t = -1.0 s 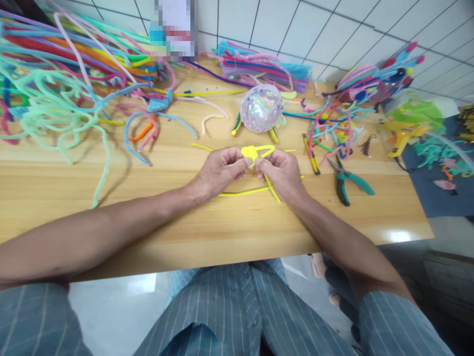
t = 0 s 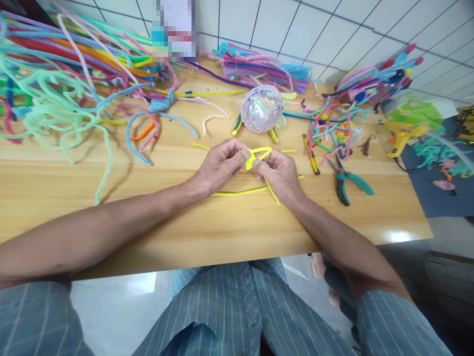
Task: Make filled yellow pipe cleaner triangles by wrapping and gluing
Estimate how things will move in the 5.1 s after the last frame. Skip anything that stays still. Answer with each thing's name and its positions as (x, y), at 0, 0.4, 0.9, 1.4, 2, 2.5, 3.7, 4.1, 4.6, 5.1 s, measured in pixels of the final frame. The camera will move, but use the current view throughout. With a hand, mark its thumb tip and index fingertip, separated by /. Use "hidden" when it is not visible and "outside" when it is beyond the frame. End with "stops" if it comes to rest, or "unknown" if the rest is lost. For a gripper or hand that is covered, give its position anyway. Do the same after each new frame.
yellow pipe cleaner triangle with wrapping strand: (255, 157) (255, 157) (252, 155) (256, 157) (255, 153) (254, 156) (252, 164) (251, 164) (254, 169) (254, 162)
left hand: (255, 154)/(246, 158) (253, 153)/(245, 161) (247, 151)/(242, 158) (247, 167)/(256, 153) (258, 159)/(246, 167) (262, 165)/(249, 169) (254, 165)/(250, 169) (252, 164)/(249, 169) (256, 164)/(253, 168) (257, 159)/(254, 164)
right hand: (249, 162)/(257, 166) (250, 164)/(256, 165) (253, 161)/(258, 167) (258, 165)/(262, 168) (269, 146)/(271, 157) (259, 158)/(261, 161) (254, 164)/(256, 159) (253, 163)/(254, 163) (260, 163)/(254, 166) (259, 158)/(259, 160)

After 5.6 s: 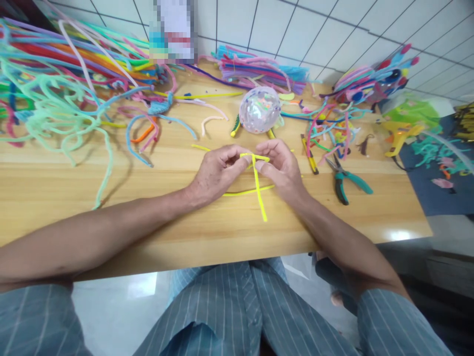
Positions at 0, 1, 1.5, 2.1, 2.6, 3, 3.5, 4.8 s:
left hand: (254, 159)/(253, 162) (258, 152)/(251, 160) (256, 153)/(249, 158) (256, 154)/(249, 157) (256, 154)/(248, 155) (257, 154)/(249, 156) (255, 159)/(247, 157) (250, 169)/(243, 171)
right hand: (248, 163)/(258, 152) (241, 170)/(254, 158) (239, 173)/(251, 156) (244, 167)/(253, 166) (246, 163)/(253, 167) (248, 161)/(255, 161) (252, 165)/(248, 165) (257, 152)/(263, 160)

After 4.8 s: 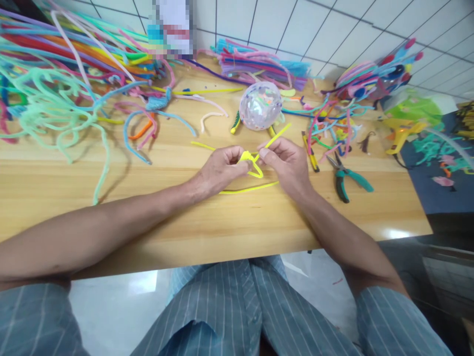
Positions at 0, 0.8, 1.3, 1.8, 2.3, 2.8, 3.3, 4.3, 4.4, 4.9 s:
yellow pipe cleaner triangle with wrapping strand: (251, 161) (245, 156) (244, 150) (247, 150) (251, 152) (251, 151) (249, 152) (250, 157) stops
left hand: (251, 166)/(243, 169) (248, 160)/(239, 165) (251, 152)/(244, 157) (257, 152)/(246, 158) (260, 157)/(250, 160) (258, 156)/(252, 159) (259, 156)/(253, 163) (257, 151)/(249, 156) (256, 152)/(248, 157) (258, 155)/(247, 159)
right hand: (258, 149)/(263, 157) (258, 158)/(255, 158) (251, 167)/(244, 163) (255, 161)/(255, 162) (249, 160)/(259, 154) (250, 163)/(258, 155) (246, 163)/(257, 155) (246, 165)/(254, 167) (246, 166)/(255, 168) (248, 166)/(258, 168)

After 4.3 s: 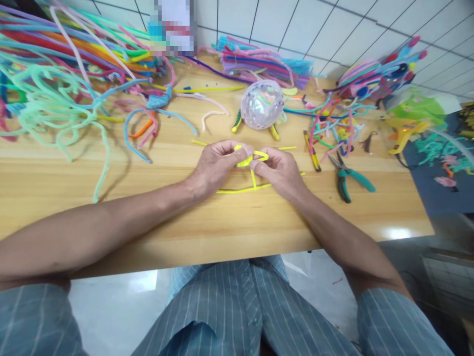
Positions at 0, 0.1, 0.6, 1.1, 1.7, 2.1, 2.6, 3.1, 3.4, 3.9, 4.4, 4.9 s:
left hand: (258, 150)/(250, 155) (258, 151)/(250, 156) (259, 154)/(248, 158) (256, 153)/(247, 158) (255, 151)/(249, 158) (261, 158)/(252, 160) (264, 169)/(252, 162) (256, 168)/(250, 161) (255, 169)/(250, 162) (250, 173)/(251, 165) (251, 174)/(253, 169) (252, 170)/(252, 170)
right hand: (247, 164)/(255, 166) (248, 165)/(256, 168) (249, 165)/(259, 167) (248, 165)/(258, 167) (256, 161)/(254, 162) (250, 159)/(260, 156) (252, 158)/(257, 152) (252, 158)/(256, 156) (252, 159)/(256, 159) (251, 155)/(258, 154) (251, 155)/(257, 156) (254, 154)/(266, 161)

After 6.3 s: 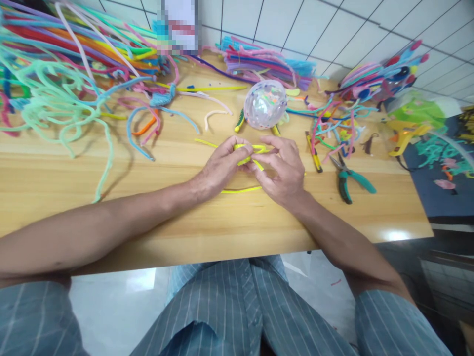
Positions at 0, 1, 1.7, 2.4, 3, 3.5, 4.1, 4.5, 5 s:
left hand: (255, 150)/(248, 151) (248, 147)/(249, 151) (251, 147)/(251, 152) (265, 153)/(251, 156) (260, 151)/(253, 159) (257, 149)/(250, 150) (264, 156)/(255, 164) (260, 161)/(251, 165) (260, 161)/(249, 164)
right hand: (251, 165)/(247, 158) (257, 149)/(264, 159) (252, 158)/(259, 162) (252, 155)/(263, 163) (251, 155)/(261, 164) (259, 161)/(260, 149) (258, 156)/(266, 161) (259, 155)/(262, 158) (257, 157)/(257, 155)

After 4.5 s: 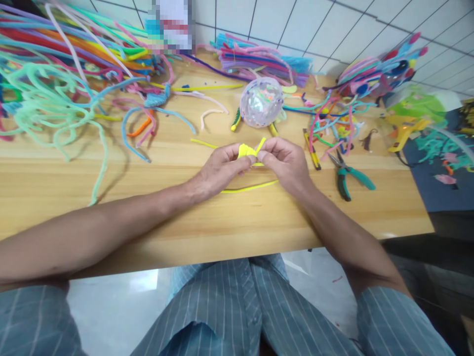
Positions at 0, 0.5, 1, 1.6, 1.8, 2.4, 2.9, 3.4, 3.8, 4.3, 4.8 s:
left hand: (256, 160)/(248, 165) (256, 160)/(246, 164) (251, 162)/(246, 164) (256, 153)/(248, 157) (258, 151)/(251, 154) (257, 148)/(254, 152) (254, 146)/(249, 155) (251, 146)/(246, 155) (262, 154)/(252, 153) (260, 149)/(251, 158) (262, 150)/(249, 155)
right hand: (255, 154)/(259, 157) (254, 156)/(254, 154) (255, 153)/(256, 149) (253, 162)/(249, 157) (254, 162)/(249, 155) (256, 161)/(250, 154) (252, 162)/(248, 153) (253, 154)/(259, 160) (254, 157)/(261, 166) stops

